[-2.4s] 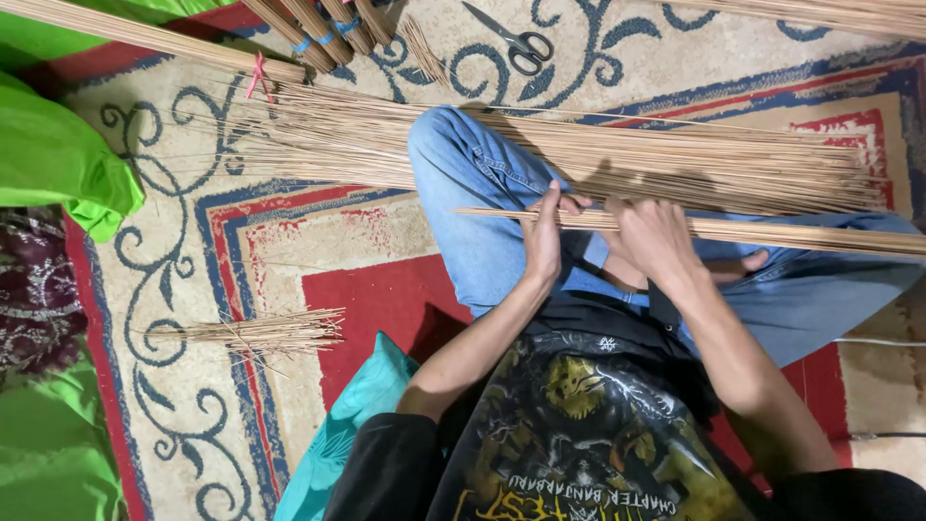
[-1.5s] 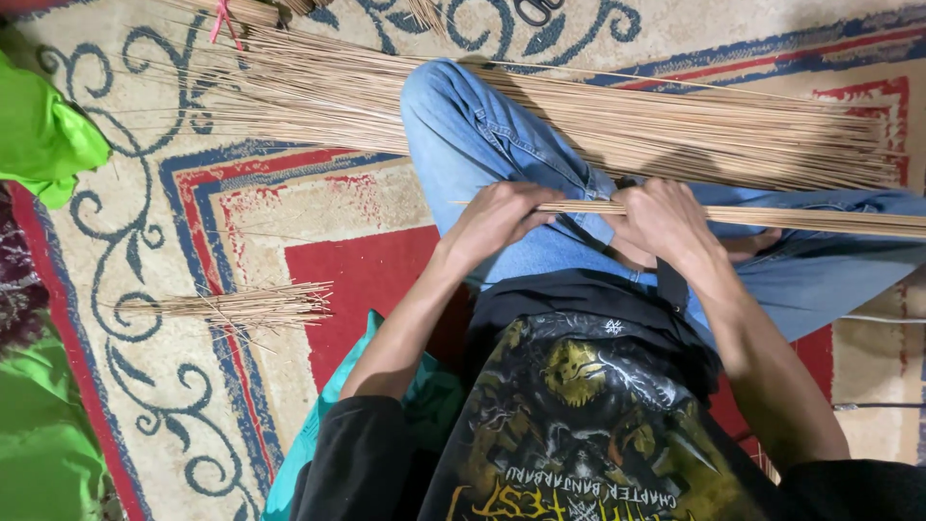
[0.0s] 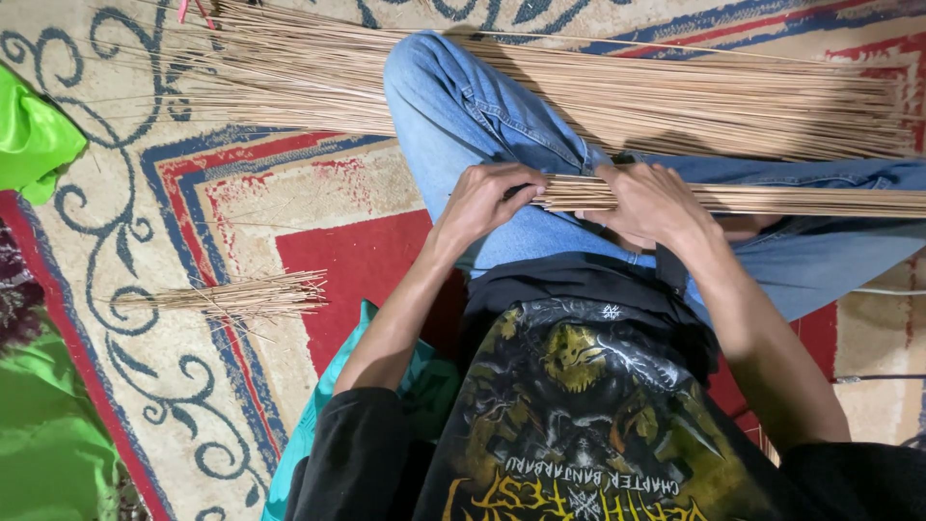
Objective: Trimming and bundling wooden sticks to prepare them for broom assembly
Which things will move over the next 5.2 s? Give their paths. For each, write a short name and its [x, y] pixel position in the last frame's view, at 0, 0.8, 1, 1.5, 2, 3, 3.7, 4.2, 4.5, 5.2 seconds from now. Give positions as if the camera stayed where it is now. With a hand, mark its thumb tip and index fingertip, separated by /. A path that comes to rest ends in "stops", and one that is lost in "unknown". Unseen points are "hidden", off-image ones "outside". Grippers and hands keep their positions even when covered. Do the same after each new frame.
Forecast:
long stick bundle with pink tie: [781, 200] [786, 207] [778, 207] [772, 215] [770, 214] [773, 221] [774, 216] [773, 215] [767, 211] [778, 209]
left hand: [541, 190]/[546, 190] [535, 190]/[540, 185] [524, 198]/[524, 181] [513, 206]/[515, 204] [520, 214]/[515, 217] [516, 226]/[518, 212] [508, 220]/[513, 215] [509, 208]/[506, 208] [499, 206]/[501, 201] [507, 7]/outside
right hand: [586, 218]/[600, 184] [581, 226]/[586, 176] [582, 232]/[590, 180] [556, 236]/[564, 193] [561, 224]/[558, 211] [561, 208]/[554, 209] [562, 192]/[553, 171] [553, 172]/[542, 163] [547, 193]/[532, 180] [553, 50]/[550, 41]

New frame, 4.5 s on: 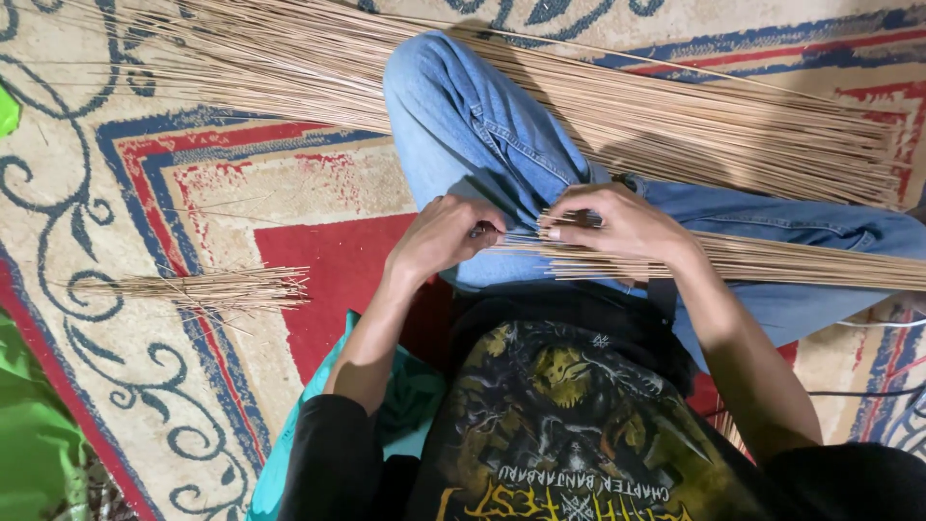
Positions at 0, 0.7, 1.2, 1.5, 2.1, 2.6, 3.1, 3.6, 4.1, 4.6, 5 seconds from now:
black-handled scissors: hidden outside outside outside [602, 149] [603, 249] [577, 344] [561, 333] [546, 305] stops
left hand: [499, 240]/[502, 234] [526, 28]/[524, 9] outside outside [536, 179]/[541, 169] [519, 241]/[521, 238] [513, 247]/[501, 250] [509, 248]/[499, 252] [510, 255]/[499, 258] stops
right hand: [552, 238]/[537, 220] [568, 71]/[566, 61] outside [544, 1]/outside [596, 182]/[601, 173] [628, 262]/[612, 260] [604, 356]/[585, 355] [582, 345]/[562, 349] [558, 309]/[541, 318] [551, 310]/[555, 319] [543, 324]/[559, 317]

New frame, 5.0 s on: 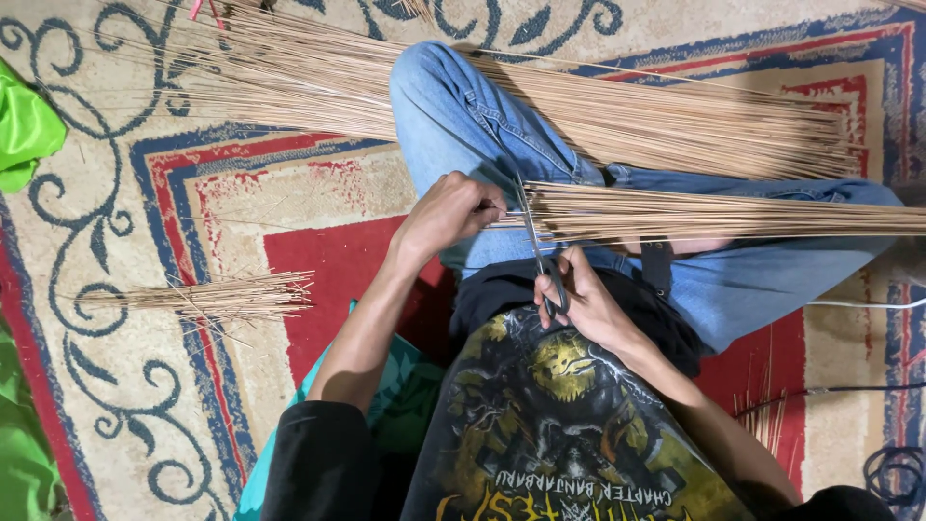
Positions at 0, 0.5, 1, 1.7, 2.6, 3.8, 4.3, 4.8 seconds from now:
long stick bundle with pink tie: [745, 217] [745, 217] [745, 217] [745, 217] [745, 217] [803, 214] [853, 203] [865, 208]
black-handled scissors: [538, 258] [548, 261] [564, 81] outside outside stops
short stick offcut: hidden [502, 204] [476, 144] outside hidden hidden hidden hidden
left hand: [501, 214]/[495, 218] [491, 211]/[493, 207] [480, 145]/[480, 139] outside [491, 60]/[493, 44] [524, 208]/[505, 213] [528, 212]/[499, 226] [521, 209]/[499, 222]
right hand: [541, 275]/[556, 272] [552, 280]/[559, 279] [563, 107]/[571, 98] outside [544, 139]/[545, 112] [606, 226]/[619, 223] [592, 226]/[607, 225] [584, 214]/[583, 175]

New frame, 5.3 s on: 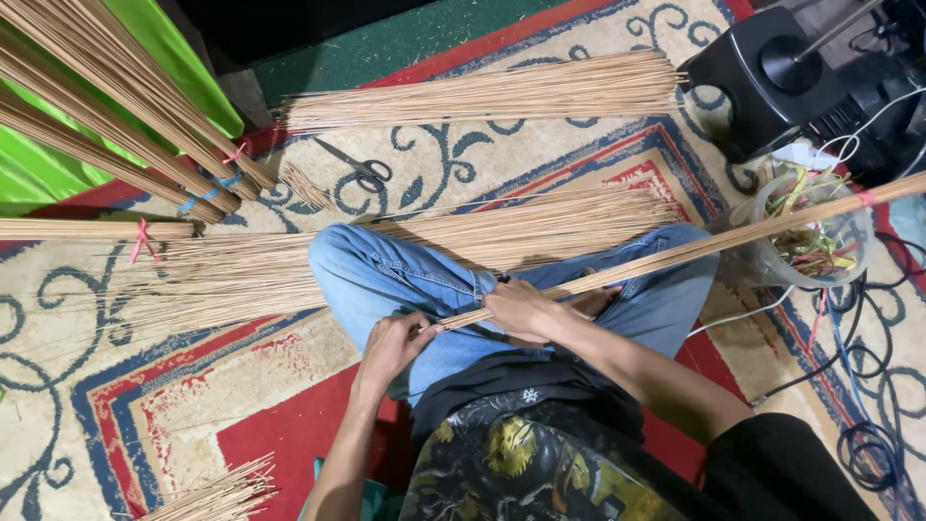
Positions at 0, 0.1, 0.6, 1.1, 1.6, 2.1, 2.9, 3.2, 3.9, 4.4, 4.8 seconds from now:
long stick bundle with pink tie: [680, 255] [678, 263] [675, 250] [657, 248] [669, 244] [676, 246] [630, 262] [628, 263] [620, 265] [617, 263] [615, 255]
left hand: [439, 333]/[427, 339] [434, 331]/[422, 338] [435, 334]/[421, 340] [431, 328]/[423, 322] [431, 325]/[431, 320] [432, 324]/[430, 316] [419, 322]/[421, 313] [429, 337]/[426, 325] [412, 316]/[409, 319] [406, 321]/[408, 309] [390, 251]/[390, 240]
right hand: [490, 321]/[497, 317] [485, 320]/[495, 319] [483, 328]/[501, 324] [481, 320]/[500, 314] [478, 319]/[494, 304] [473, 324]/[461, 294] [475, 337]/[462, 292] [472, 338]/[462, 294] [461, 328]/[453, 292] [459, 309]/[451, 287] [451, 228]/[444, 226]

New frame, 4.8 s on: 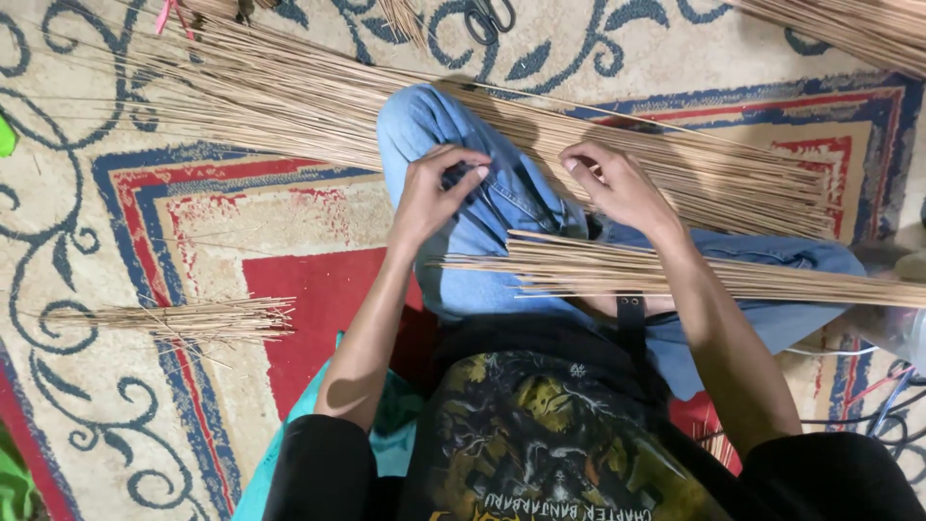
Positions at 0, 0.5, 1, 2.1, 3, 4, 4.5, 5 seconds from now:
black-handled scissors: [486, 12] [486, 12] outside [619, 200] [539, 321] [517, 288] [517, 294] [561, 176]
short stick offcut: hidden hidden hidden hidden hidden hidden [492, 243] [461, 181]
left hand: [488, 174]/[493, 160] [468, 23]/[470, 12] outside [499, 272]/[500, 253] [492, 254]/[488, 255] [491, 260]/[486, 265] [484, 251]/[485, 251] [460, 190]/[463, 183]
right hand: [569, 164]/[561, 154] [541, 62]/[540, 51] [490, 36]/[498, 11] [632, 222]/[611, 225] [560, 331]/[544, 351] [516, 297]/[513, 308] [518, 309]/[529, 305] [564, 195]/[560, 192]

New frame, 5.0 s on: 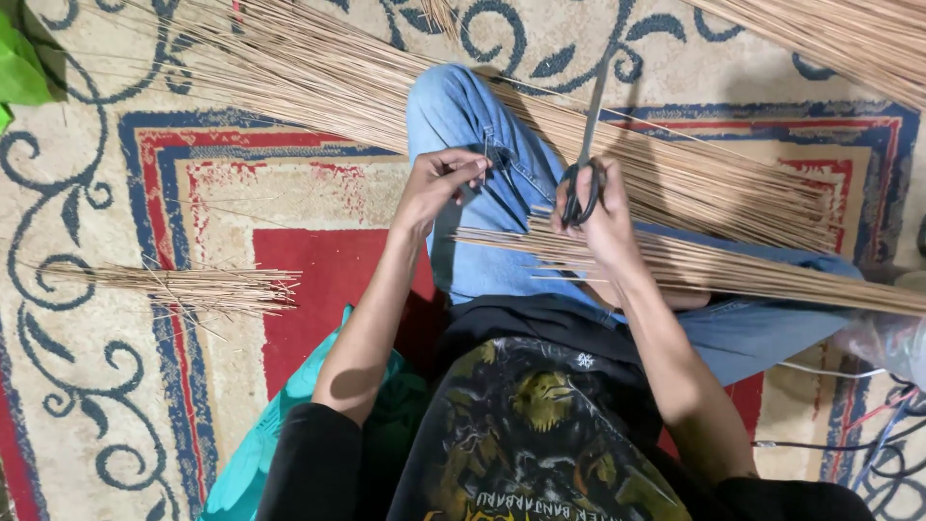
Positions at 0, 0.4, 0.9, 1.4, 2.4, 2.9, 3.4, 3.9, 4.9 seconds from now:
long stick bundle with pink tie: [738, 274] [738, 274] [738, 274] [738, 274] [750, 265] [756, 271] [750, 281] stops
black-handled scissors: [584, 152] [558, 66] [515, 25] [538, 42] [625, 198] [613, 230] [565, 290] [543, 278] [536, 254]
short stick offcut: [485, 156] [462, 78] outside hidden hidden hidden hidden hidden hidden
left hand: [484, 165]/[486, 159] [469, 78]/[468, 75] outside outside/[436, 1] [520, 238]/[519, 233] [508, 218]/[504, 211] [502, 216]/[506, 218] stops
right hand: [587, 168]/[582, 169] [558, 75]/[553, 89] [514, 37]/[511, 51] [538, 53]/[534, 68] [623, 212]/[616, 217] [612, 244]/[603, 245] [573, 307]/[559, 316] [548, 293]/[536, 306] [535, 262]/[529, 277]

